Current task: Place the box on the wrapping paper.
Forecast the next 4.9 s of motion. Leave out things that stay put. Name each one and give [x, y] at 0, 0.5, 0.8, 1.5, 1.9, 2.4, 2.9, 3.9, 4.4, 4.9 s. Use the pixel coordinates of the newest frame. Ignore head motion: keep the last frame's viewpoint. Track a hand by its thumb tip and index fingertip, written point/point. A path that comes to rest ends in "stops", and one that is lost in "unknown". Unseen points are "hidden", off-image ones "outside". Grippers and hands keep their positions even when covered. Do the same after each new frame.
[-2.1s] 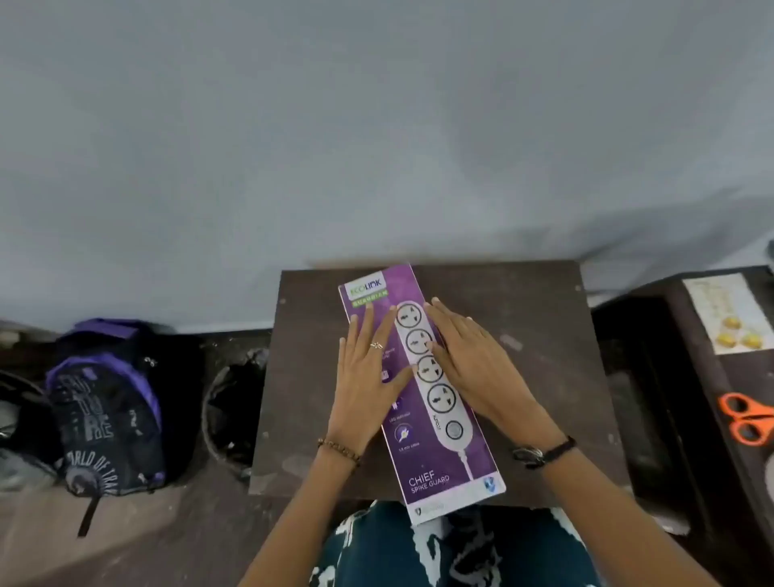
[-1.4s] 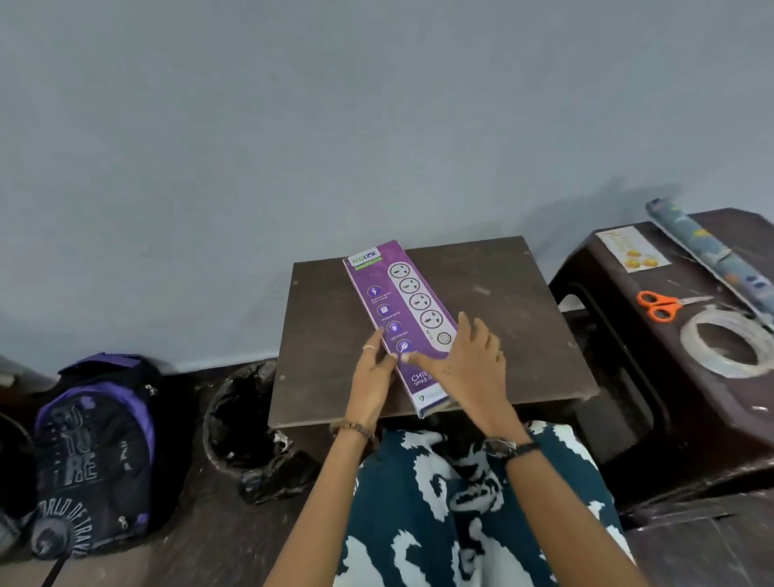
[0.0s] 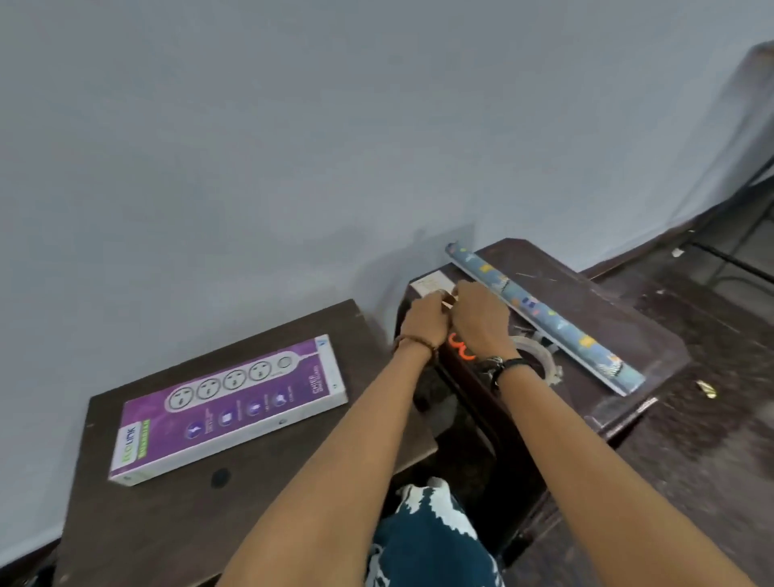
purple power strip box: [227, 409] [227, 409] [227, 409] [229, 408] [177, 385] [173, 373] [234, 335] [239, 372] [223, 430] [232, 438]
blue animal-print wrapping paper: [542, 317] [546, 308] [488, 267] [313, 367] [332, 354] [305, 423] [254, 447] [306, 409] [284, 447] [281, 479]
left hand: [445, 307]/[447, 305] [511, 320]/[524, 296] [457, 280]/[441, 267] [274, 430]/[268, 353] [242, 382]/[199, 318] [240, 386]/[204, 307] [253, 358]/[200, 299] [309, 392]/[303, 367] [278, 451]/[268, 440] [265, 469]/[256, 449]
right hand: [460, 294]/[459, 292] [540, 304]/[545, 302] [476, 259]/[482, 264] [310, 345]/[324, 352] [331, 340]/[344, 330] [296, 362]/[298, 361] [277, 348]/[312, 291] [297, 410]/[326, 349] [329, 444]/[320, 410] [350, 470]/[320, 431]

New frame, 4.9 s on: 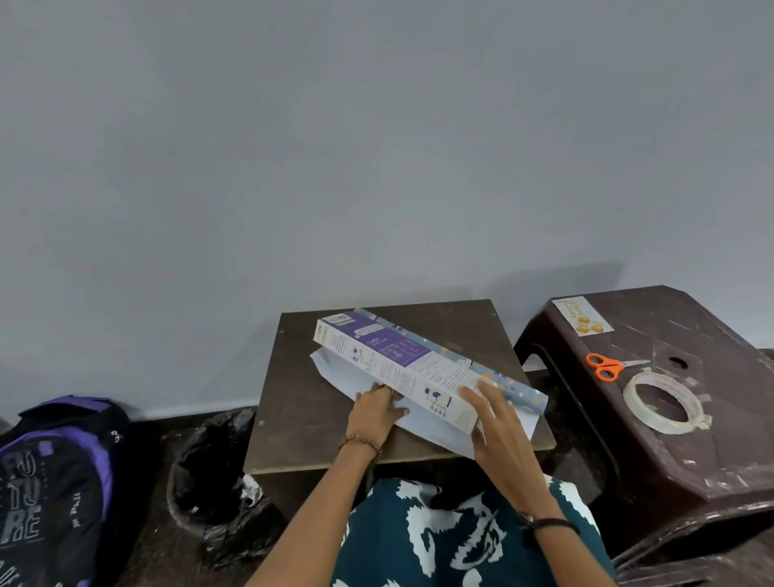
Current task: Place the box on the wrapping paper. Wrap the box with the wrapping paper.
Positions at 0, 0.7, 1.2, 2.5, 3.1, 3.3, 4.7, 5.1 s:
purple power strip box: [403, 367] [418, 368] [394, 366] [418, 327] [402, 349] [398, 354] [379, 340] [377, 372]
blue animal-print wrapping paper: [423, 414] [416, 421] [397, 419] [401, 386] [403, 404] [401, 410] [391, 397] [399, 438]
left hand: [405, 405]/[397, 389] [398, 412]/[398, 391] [380, 414]/[377, 420] [379, 430]/[379, 368] [385, 455]/[385, 395] [387, 455]/[388, 405] [397, 442]/[388, 443] [403, 447]/[409, 452]
right hand: [477, 430]/[462, 389] [470, 396]/[482, 377] [471, 363]/[488, 366] [479, 369]/[486, 349] [475, 423]/[442, 372] [467, 425]/[441, 373] [429, 346]/[417, 336] [403, 394]/[418, 374]

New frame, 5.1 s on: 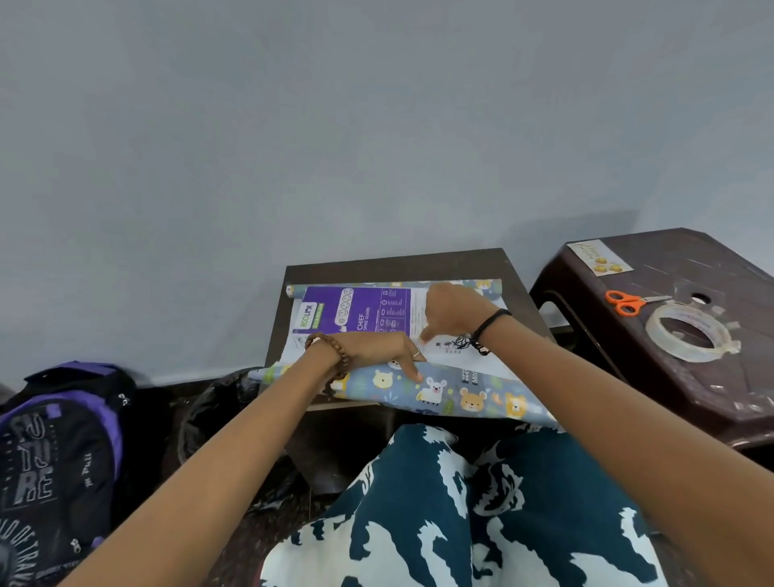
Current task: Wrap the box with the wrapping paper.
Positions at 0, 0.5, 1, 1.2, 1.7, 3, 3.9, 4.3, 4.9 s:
blue animal-print wrapping paper: [417, 363] [424, 365] [418, 378] [412, 372] [402, 365] [398, 371] [387, 372] [410, 364] [417, 363]
left hand: [420, 377]/[426, 383] [434, 402]/[440, 410] [393, 280]/[385, 274] [394, 299]/[386, 277] [397, 293]/[384, 272] [392, 358]/[398, 337] [336, 318]/[303, 305] [363, 343]/[321, 326] [324, 295]/[315, 309]
right hand: [416, 335]/[431, 315] [423, 329]/[419, 296] [420, 273]/[416, 278] [401, 279]/[411, 278] [413, 256]/[405, 241] [425, 332]/[420, 322] [412, 309]/[410, 297] [434, 306]/[423, 293] [465, 283]/[499, 277]

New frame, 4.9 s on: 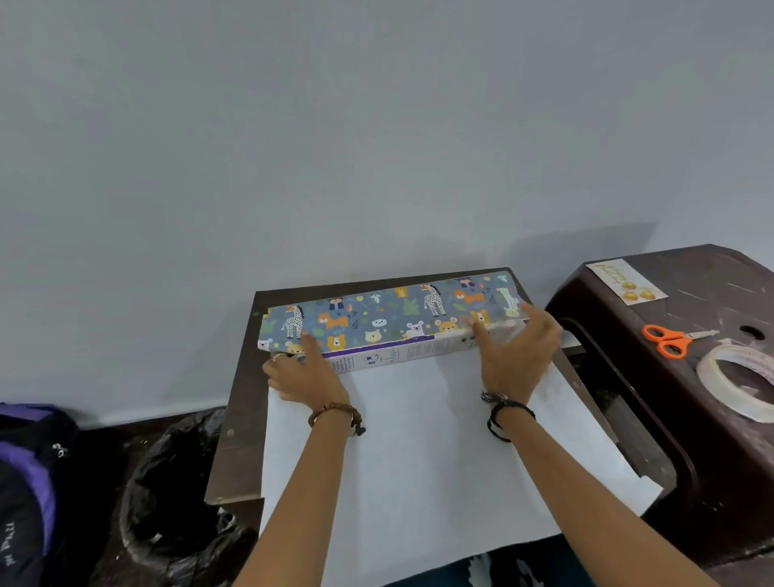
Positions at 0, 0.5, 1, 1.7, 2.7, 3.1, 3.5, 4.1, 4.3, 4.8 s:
purple power strip box: [399, 346] [408, 340] [403, 342] [392, 346] [396, 343] [398, 336] [399, 341] [394, 367] [394, 365] [395, 358]
left hand: [300, 332]/[290, 348] [296, 343]/[293, 354] [293, 343]/[290, 351] [415, 380]/[415, 359] [421, 392]/[424, 354] [424, 390]/[416, 344] [411, 355]/[409, 307] [397, 404]/[419, 383] [414, 400]/[427, 377] [431, 414]/[431, 373]
right hand: [474, 316]/[515, 309] [492, 314]/[533, 311] [461, 334]/[470, 287] [440, 342]/[432, 323] [407, 332]/[407, 310] [413, 297]/[419, 297] [425, 281]/[427, 289] [423, 335]/[421, 342] [418, 341]/[422, 345] [416, 359]/[409, 332]

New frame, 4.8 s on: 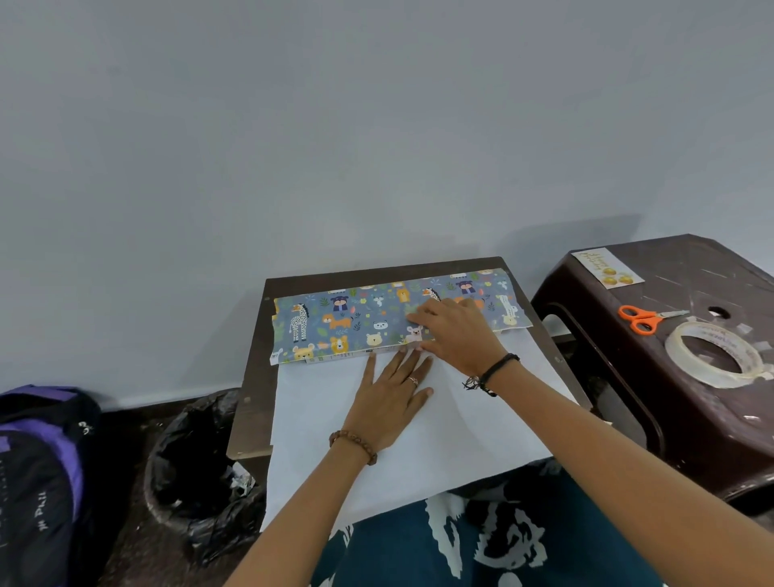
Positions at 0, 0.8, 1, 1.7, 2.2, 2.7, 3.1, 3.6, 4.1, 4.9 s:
left hand: [425, 385]/[426, 349] [397, 341]/[399, 305] [398, 353]/[400, 315] [387, 387]/[404, 368] [412, 345]/[401, 295] [413, 351]/[396, 299] [401, 349]/[394, 303] [401, 357]/[393, 303] [403, 354]/[397, 303] [400, 348]/[393, 302]
right hand: [413, 336]/[406, 313] [408, 306]/[418, 283] [409, 317]/[420, 291] [420, 357]/[416, 340] [421, 338]/[423, 330] [421, 343]/[421, 322] [420, 344]/[426, 320] [419, 343]/[422, 312] [412, 365]/[423, 313] [419, 340]/[423, 309]

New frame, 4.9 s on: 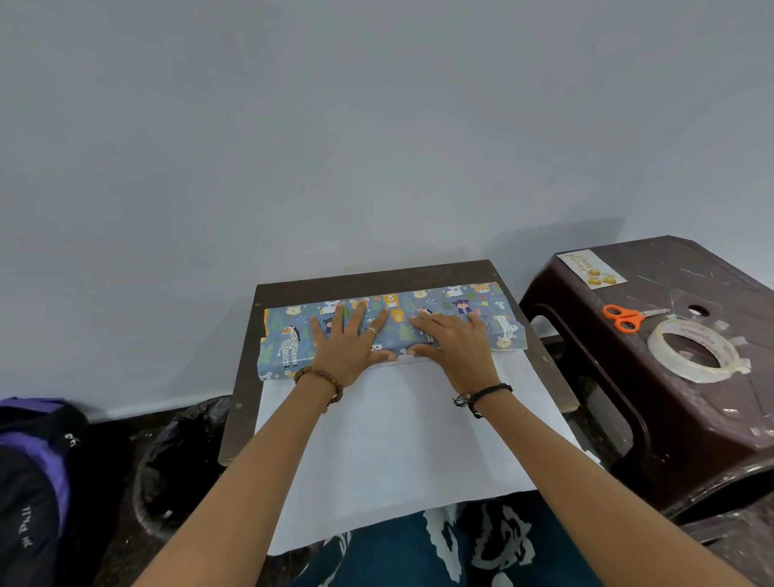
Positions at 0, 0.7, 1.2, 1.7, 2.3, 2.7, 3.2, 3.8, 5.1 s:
left hand: [391, 351]/[383, 306] [380, 332]/[345, 303] [373, 332]/[341, 301] [344, 348]/[345, 338] [284, 352]/[286, 372] [282, 356]/[277, 382] [276, 358]/[275, 367] [282, 356]/[273, 365] [304, 353]/[294, 341]
right hand: [410, 342]/[413, 312] [407, 344]/[412, 317] [410, 343]/[415, 317] [410, 344]/[415, 318] [409, 343]/[415, 315] [409, 342]/[415, 316] [410, 342]/[415, 317] [443, 323]/[449, 306] [470, 319]/[497, 311]

